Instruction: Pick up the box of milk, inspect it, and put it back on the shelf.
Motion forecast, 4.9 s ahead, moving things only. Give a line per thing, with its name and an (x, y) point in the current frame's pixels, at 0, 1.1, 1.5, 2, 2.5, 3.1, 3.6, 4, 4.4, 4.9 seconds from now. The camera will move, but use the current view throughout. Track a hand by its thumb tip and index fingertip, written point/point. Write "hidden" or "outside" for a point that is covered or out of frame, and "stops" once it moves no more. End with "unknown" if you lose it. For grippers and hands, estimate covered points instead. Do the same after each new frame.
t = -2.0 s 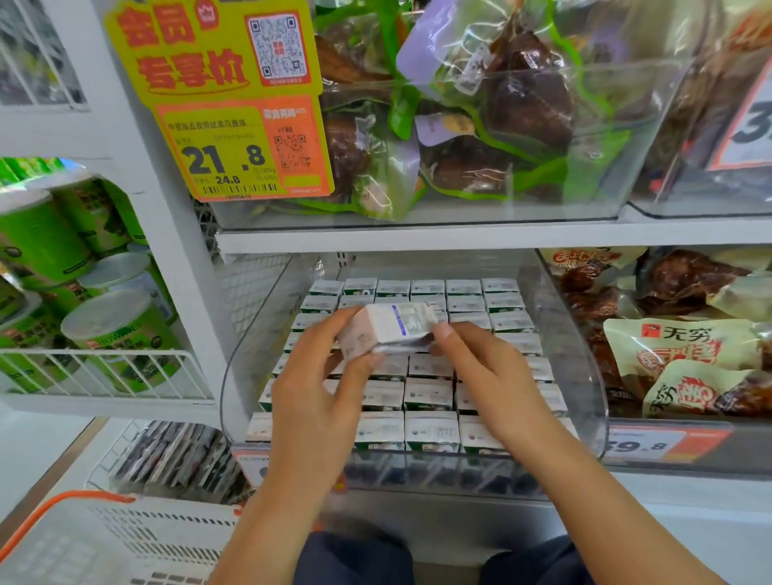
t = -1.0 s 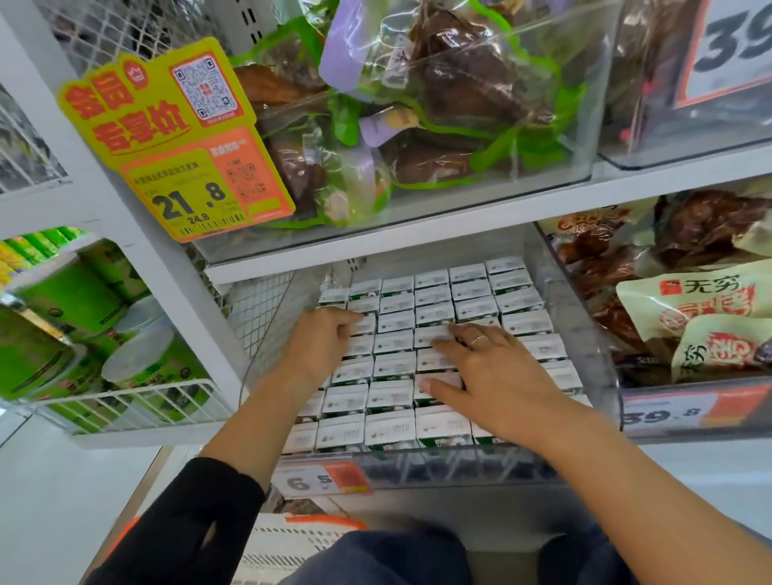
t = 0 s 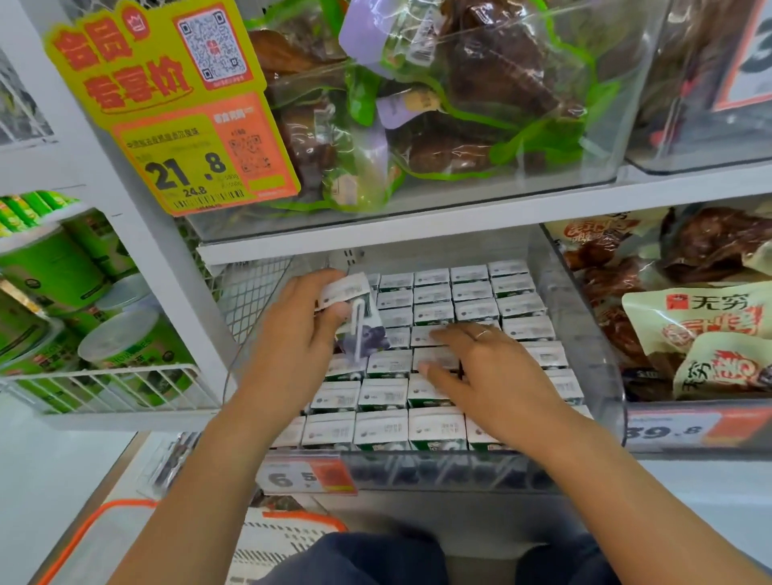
small white-green-purple drink carton: (355, 316) (408, 334) (427, 332) (418, 340) (408, 324) (415, 334) (416, 334) (421, 331) (402, 347) (382, 342)
left hand: (342, 298)/(345, 269) (403, 337)/(389, 300) (428, 351)/(407, 299) (422, 353)/(399, 305) (432, 358)/(433, 317) (445, 358)/(425, 308) (433, 361)/(406, 315) (442, 374)/(404, 304) (454, 369)/(414, 306) (406, 351)/(390, 313)
right hand: (415, 360)/(423, 321) (435, 358)/(431, 315) (444, 359)/(453, 313) (438, 366)/(446, 320) (445, 362)/(439, 324) (464, 336)/(453, 293) (477, 313)/(456, 328) (480, 356)/(461, 291) (475, 357)/(453, 311) (447, 368)/(446, 328)

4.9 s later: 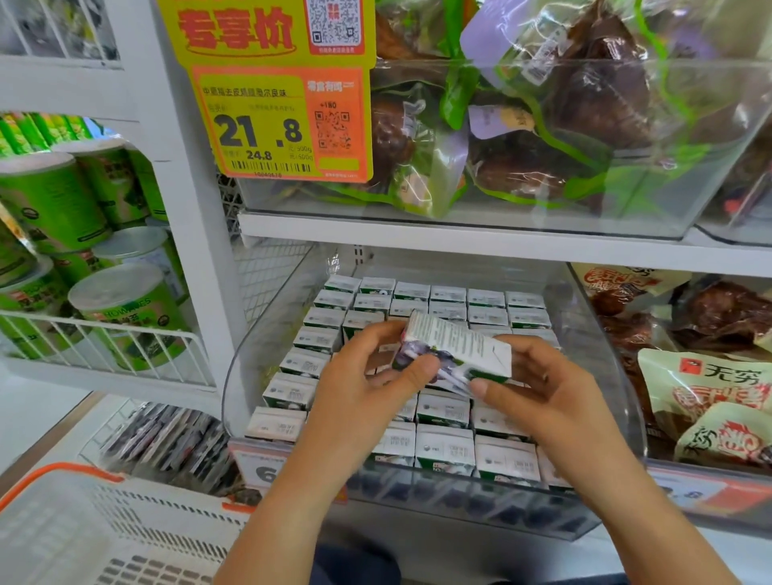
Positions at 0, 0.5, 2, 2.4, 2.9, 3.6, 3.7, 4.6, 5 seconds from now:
small white-green-purple drink carton: (455, 353) (449, 367) (373, 343) (360, 343) stops
small white-green-purple drink carton: (346, 364) (346, 364) (346, 364) (359, 367) (372, 335) (496, 349) (490, 353) (451, 363) (463, 360)
left hand: (438, 364)/(422, 322) (457, 391)/(457, 332) (355, 349)/(368, 340) (359, 379)/(356, 354) (370, 314)/(366, 296) (465, 344)/(461, 320) (457, 344)/(455, 319) (425, 355)/(441, 326) (438, 338)/(448, 320)
right hand: (478, 390)/(478, 349) (451, 386)/(463, 330) (446, 397)/(442, 362) (446, 397)/(443, 366) (445, 390)/(441, 358) (504, 354)/(500, 349) (496, 361)/(496, 350) (451, 383)/(479, 348) (479, 366)/(480, 345)

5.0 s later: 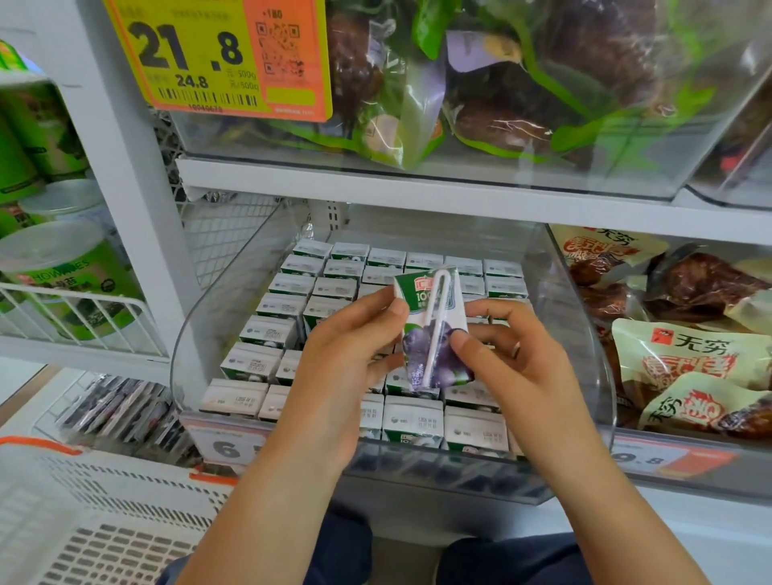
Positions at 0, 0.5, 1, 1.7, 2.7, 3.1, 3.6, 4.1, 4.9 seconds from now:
small white-green-purple drink carton: (433, 329) (441, 339) (453, 327) (455, 321) (472, 304) (451, 312) (459, 297) (417, 313) (299, 301)
left hand: (409, 305)/(421, 287) (426, 311)/(420, 289) (443, 323)/(440, 314) (433, 323)/(443, 299) (460, 357)/(457, 283) (433, 310)/(435, 290) (438, 306)/(451, 296) (415, 292)/(422, 290) (293, 302)/(296, 255)
right hand: (451, 335)/(454, 314) (432, 347)/(447, 312) (477, 320)/(455, 330) (463, 346)/(459, 299) (499, 309)/(492, 286) (494, 309)/(458, 321) (458, 333)/(492, 275) (421, 352)/(440, 284) (430, 365)/(428, 330)

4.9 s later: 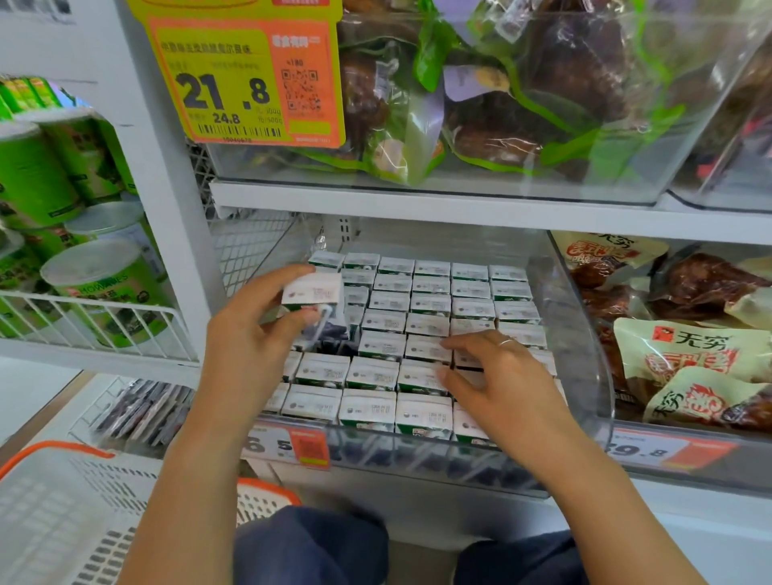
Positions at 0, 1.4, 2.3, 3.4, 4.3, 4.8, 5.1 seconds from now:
small white-green-purple drink carton: (317, 306) (335, 338) stops
small white-green-purple drink carton: (323, 368) (334, 368) (485, 337) (453, 310) (440, 334) (439, 329) (416, 320)
left hand: (311, 307)/(314, 264) (321, 372)/(341, 344) (438, 292)/(445, 287) (450, 342)/(447, 290) (426, 313)/(433, 291) (447, 324)/(438, 302) (396, 300)/(412, 280)
right hand: (439, 364)/(436, 332) (431, 369)/(432, 338) (477, 329)/(460, 318) (464, 327)/(477, 290) (438, 343)/(435, 306) (425, 362)/(441, 298) (451, 339)/(425, 316)

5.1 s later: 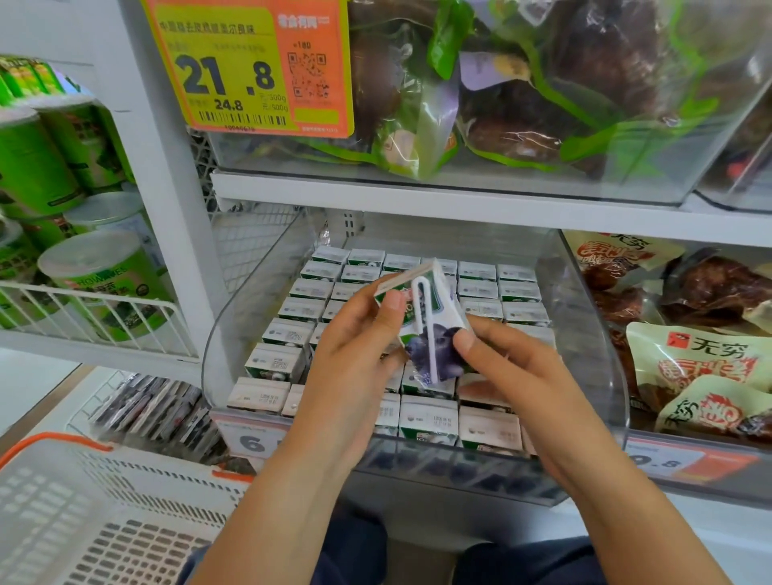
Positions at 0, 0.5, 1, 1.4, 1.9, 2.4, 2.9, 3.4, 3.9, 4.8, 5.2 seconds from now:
small white-green-purple drink carton: (426, 323) (431, 324) (443, 322) (437, 345) (457, 349) (464, 341) (358, 297) (323, 352) (336, 368) (317, 362) (317, 362)
small white-green-purple drink carton: (293, 400) (293, 400) (293, 400) (293, 400) (293, 400) (293, 400) (293, 400) (293, 400) (293, 400) (322, 401) (332, 335)
left hand: (403, 300)/(420, 279) (441, 314)/(420, 283) (430, 323)/(417, 262) (433, 387)/(414, 310) (434, 382)/(430, 312) (456, 381)/(449, 314) (345, 307)/(345, 250) (324, 358)/(346, 312) (333, 371)/(348, 337) (329, 410)/(309, 385) (329, 289)/(315, 298)
right hand: (460, 342)/(433, 317) (430, 362)/(439, 321) (473, 358)/(462, 307) (443, 387)/(453, 315) (425, 388)/(465, 282) (491, 324)/(491, 290) (453, 328)/(444, 326) (420, 383)/(417, 349) (427, 383)/(419, 350) (429, 384)/(422, 352) (418, 389)/(420, 351)

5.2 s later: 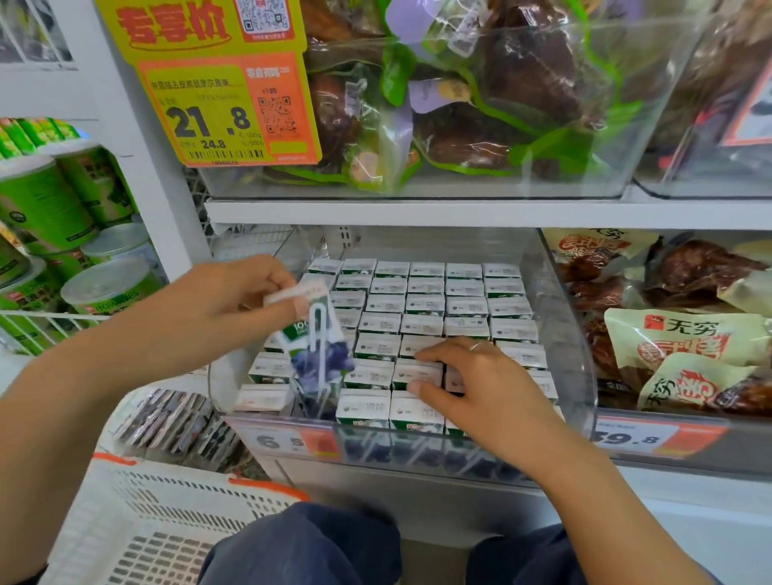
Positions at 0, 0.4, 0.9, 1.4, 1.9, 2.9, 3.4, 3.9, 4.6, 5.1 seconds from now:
small white-green-purple drink carton: (311, 335) (433, 326) (435, 318) (432, 323) (428, 332) (422, 312) (412, 305) (437, 328) (442, 329) (430, 323)
left hand: (310, 296)/(303, 306) (410, 267)/(429, 293) (427, 312)/(436, 294) (429, 336)/(425, 294) (415, 338)/(437, 310) (395, 300)/(420, 303) (417, 308)/(387, 264) (425, 314)/(426, 298) (421, 320)/(421, 299) (410, 307)/(428, 311)
right hand: (405, 384)/(407, 349) (447, 333)/(436, 316) (455, 323)/(456, 298) (455, 331)/(451, 304) (438, 343)/(456, 299) (467, 311)/(441, 303) (433, 320)/(437, 303) (438, 346)/(433, 310) (457, 326)/(446, 307) (485, 302)/(454, 311)

